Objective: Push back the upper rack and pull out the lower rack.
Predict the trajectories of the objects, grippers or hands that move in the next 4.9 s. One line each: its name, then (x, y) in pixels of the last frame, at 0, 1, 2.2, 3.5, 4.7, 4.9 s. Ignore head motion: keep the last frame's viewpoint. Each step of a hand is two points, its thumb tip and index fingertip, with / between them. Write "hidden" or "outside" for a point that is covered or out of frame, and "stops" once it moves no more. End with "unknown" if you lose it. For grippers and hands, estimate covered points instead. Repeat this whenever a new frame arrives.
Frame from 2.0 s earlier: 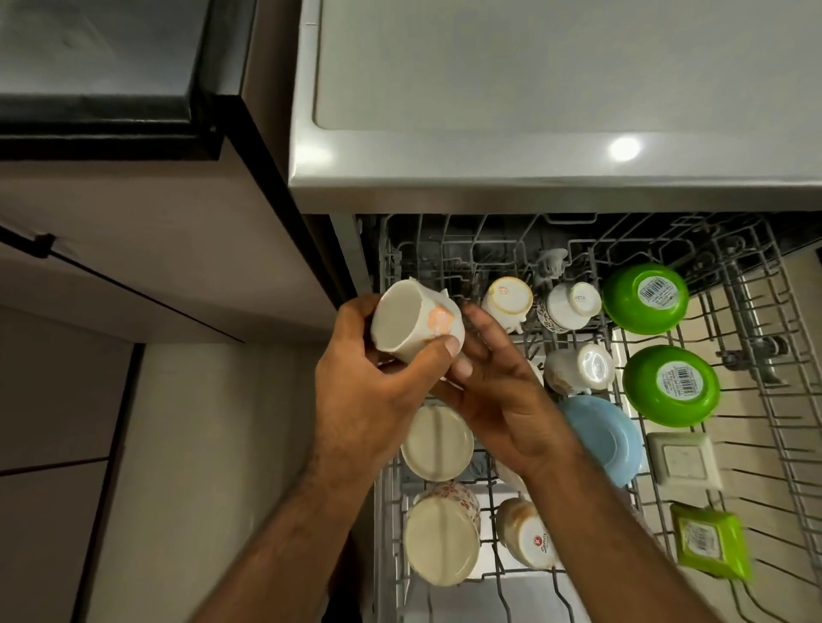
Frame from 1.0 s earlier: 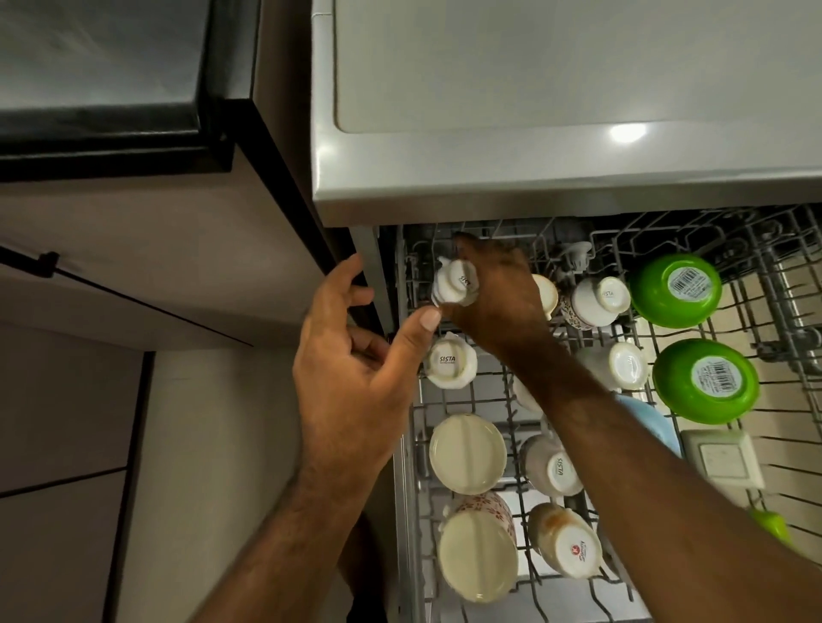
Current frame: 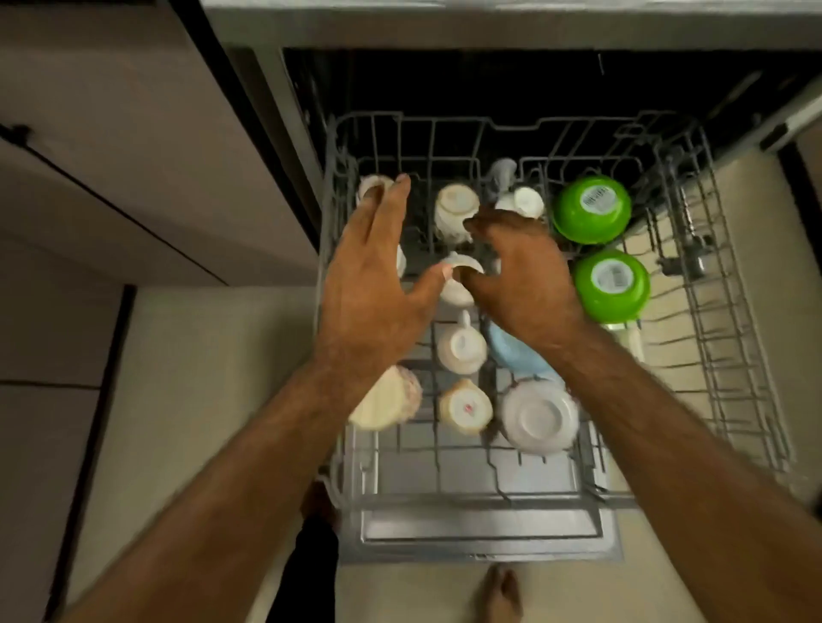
upper dishwasher rack: (539, 308) (523, 309) (519, 172) (504, 102) (504, 160) (504, 160)
lower dishwasher rack: hidden hidden hidden (493, 220) (478, 229) (480, 237)
left hand: (450, 273)/(402, 187) (521, 514)/(492, 473) (497, 289)/(468, 286) (488, 164)/(458, 163) (471, 280)/(465, 241) (475, 306)/(467, 268)
right hand: (465, 280)/(471, 239) (559, 511)/(564, 484) (540, 282)/(550, 279) (515, 168)/(523, 160) (489, 278)/(494, 235) (491, 302)/(497, 264)

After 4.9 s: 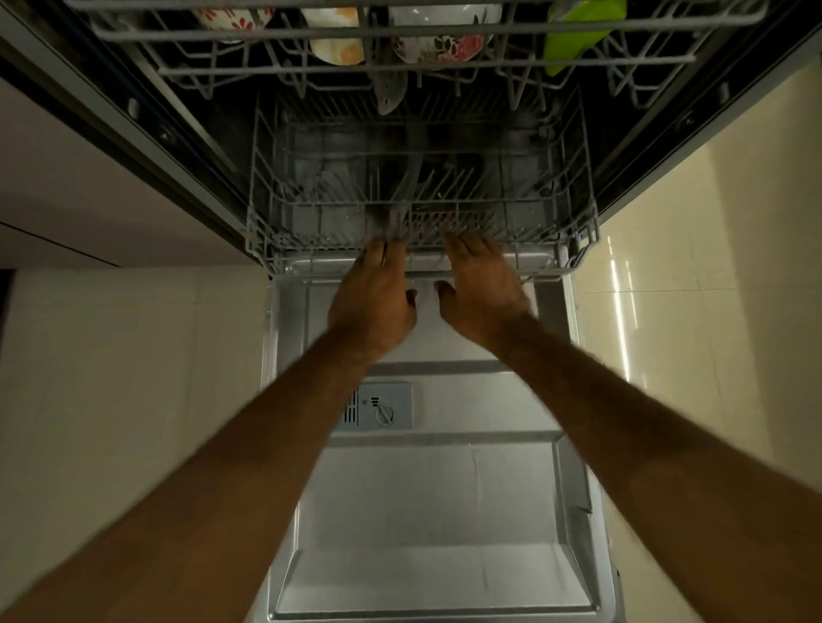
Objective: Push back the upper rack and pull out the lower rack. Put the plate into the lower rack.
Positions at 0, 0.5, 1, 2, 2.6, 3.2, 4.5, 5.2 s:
lower dishwasher rack: (421, 186) (425, 253) (427, 319) (422, 372) stops
left hand: (414, 296)/(401, 236) (420, 425)/(401, 364) (419, 552)/(402, 483) (395, 551)/(374, 461) unknown
right hand: (438, 288)/(447, 230) (457, 414)/(461, 367) (465, 532)/(465, 484) (435, 551)/(461, 484) unknown

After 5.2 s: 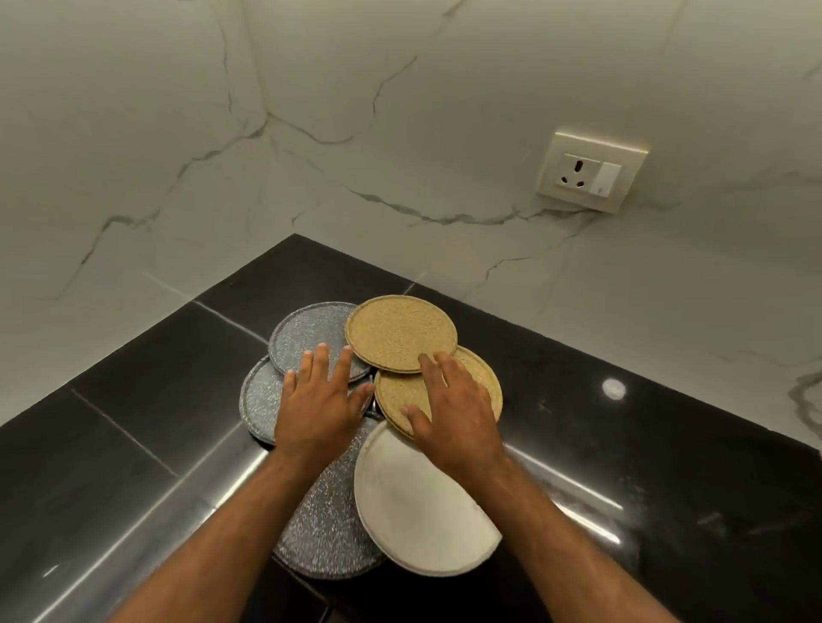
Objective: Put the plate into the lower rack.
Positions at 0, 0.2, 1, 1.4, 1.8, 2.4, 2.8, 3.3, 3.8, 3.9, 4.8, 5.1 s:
tan speckled plate: (401, 333) (401, 333) (407, 330) (468, 404) outside hidden hidden hidden outside outside outside outside
gray speckled plate: (315, 337) (315, 337) (311, 342) (323, 366) outside outside outside outside outside outside outside outside
left hand: (369, 381)/(344, 346) (350, 355)/(314, 339) (310, 366)/(305, 365) (323, 424)/(305, 407) outside outside unknown
right hand: (403, 402)/(425, 350) (410, 359)/(442, 334) (430, 367)/(438, 355) (522, 468)/(526, 441) outside unknown

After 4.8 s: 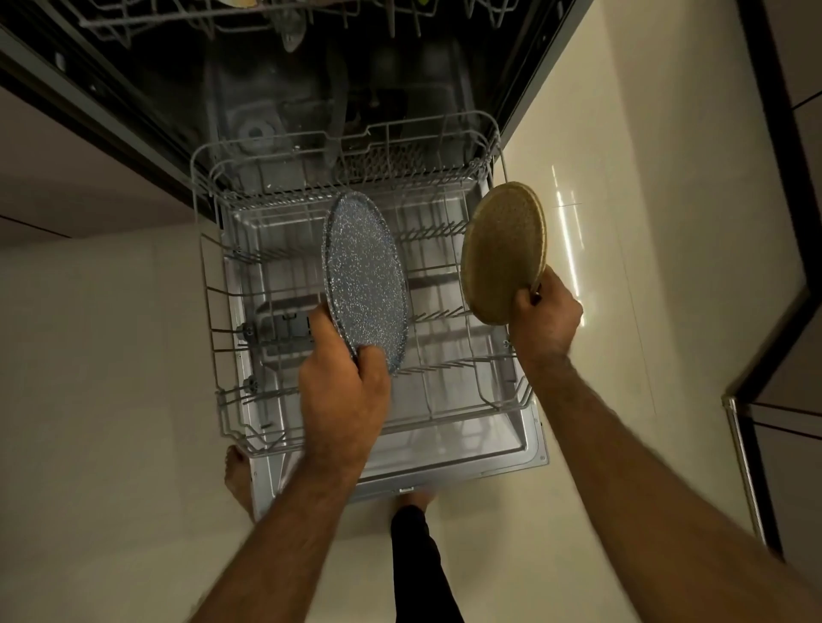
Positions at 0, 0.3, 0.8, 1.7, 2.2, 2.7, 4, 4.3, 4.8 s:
tan speckled plate: (503, 253) (501, 255) (501, 253) (517, 244) (517, 244) (517, 244) (517, 244) (517, 244) hidden
gray speckled plate: (366, 283) (370, 285) (374, 291) (404, 297) (482, 246) (480, 251) (454, 236) stops
left hand: (360, 342)/(337, 309) (364, 345)/(344, 317) (367, 350)/(350, 320) (377, 343)/(335, 314) (377, 343)/(313, 312) (375, 349)/(317, 315) (56, 176)/outside unknown
right hand: (528, 292)/(520, 274) (525, 287)/(518, 273) (517, 293)/(515, 278) (468, 329)/(466, 320) (501, 285)/(512, 257) (493, 289)/(506, 267) (182, 164)/(215, 33) unknown

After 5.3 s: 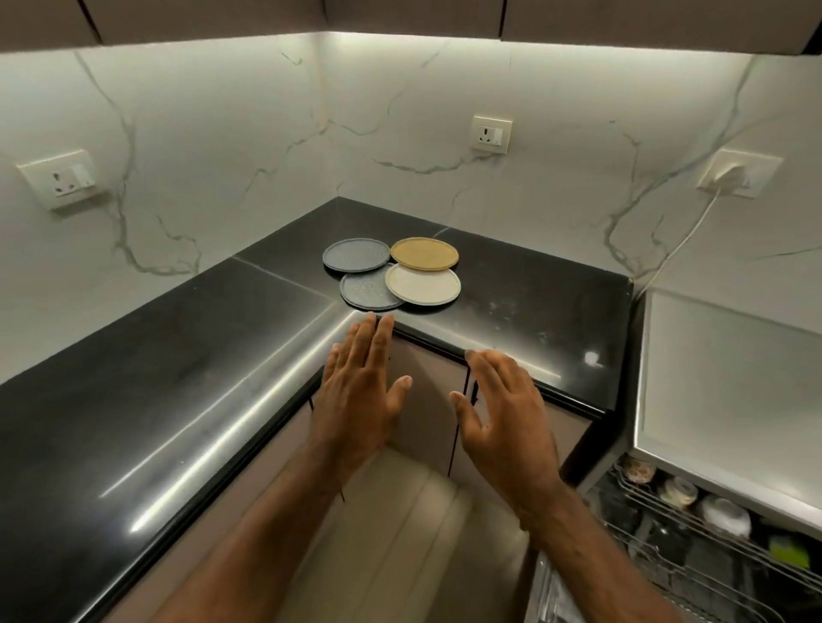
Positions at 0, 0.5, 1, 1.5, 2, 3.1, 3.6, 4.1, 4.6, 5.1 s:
tan speckled plate: (424, 253) (424, 253) (424, 253) (424, 253) (424, 256) (466, 258) (516, 314) (634, 521) outside outside
gray speckled plate: (356, 254) (356, 254) (356, 254) (356, 254) (356, 259) (373, 240) (423, 291) (517, 465) (638, 620) outside
left hand: (410, 374)/(383, 308) (396, 299)/(373, 249) (380, 255)/(366, 225) (371, 249)/(353, 252) (354, 263)/(323, 260) (368, 240)/(367, 247) (419, 298)/(417, 297) (507, 474)/(508, 473) outside outside
right hand: (452, 393)/(470, 348) (442, 308)/(451, 273) (412, 261)/(416, 239) (413, 253)/(424, 246) (428, 261)/(450, 260) (475, 259)/(477, 258) (530, 322)/(536, 330) (647, 541)/(655, 544) outside outside

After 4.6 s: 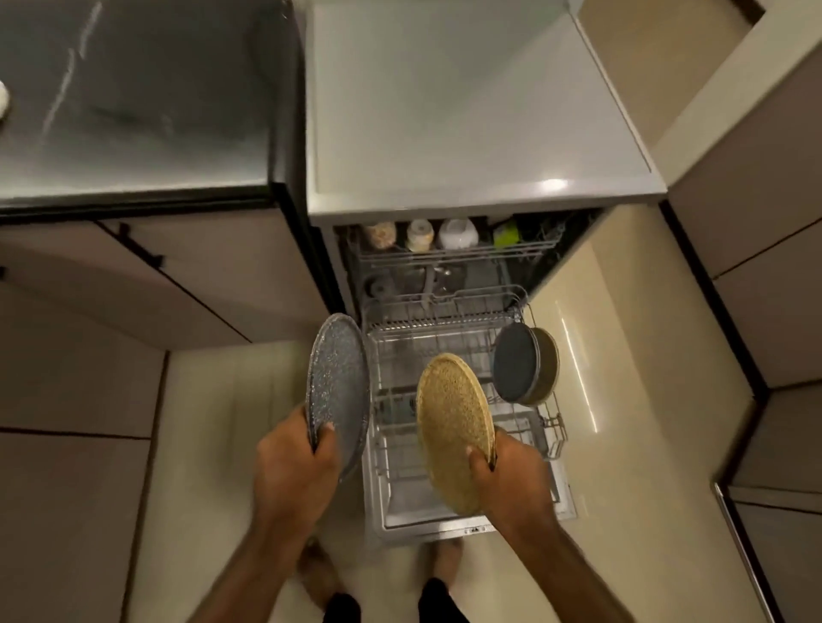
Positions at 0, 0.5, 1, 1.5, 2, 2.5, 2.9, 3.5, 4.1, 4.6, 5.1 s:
tan speckled plate: (455, 433) (523, 365) (503, 360) (492, 365) (501, 360) stops
gray speckled plate: (338, 396) (430, 373) (433, 376) (433, 383) (436, 387) (463, 381) (490, 360) (476, 363) (484, 359) stops
left hand: (328, 422)/(328, 435) (418, 396)/(420, 406) (422, 397)/(421, 400) (423, 404)/(422, 407) (427, 406)/(423, 400) (434, 397)/(405, 387) (438, 398)/(409, 384) (431, 404)/(405, 390) (430, 403)/(402, 373) (397, 373)/(356, 314) outside
right hand: (475, 437)/(480, 435) (532, 377)/(537, 384) (513, 370)/(518, 370) (502, 377)/(504, 378) (490, 387)/(501, 386) (489, 396)/(489, 391) (500, 378)/(510, 365) (487, 387)/(497, 375) (477, 391)/(490, 373) (413, 385)/(433, 319) (121, 452)/(124, 282)

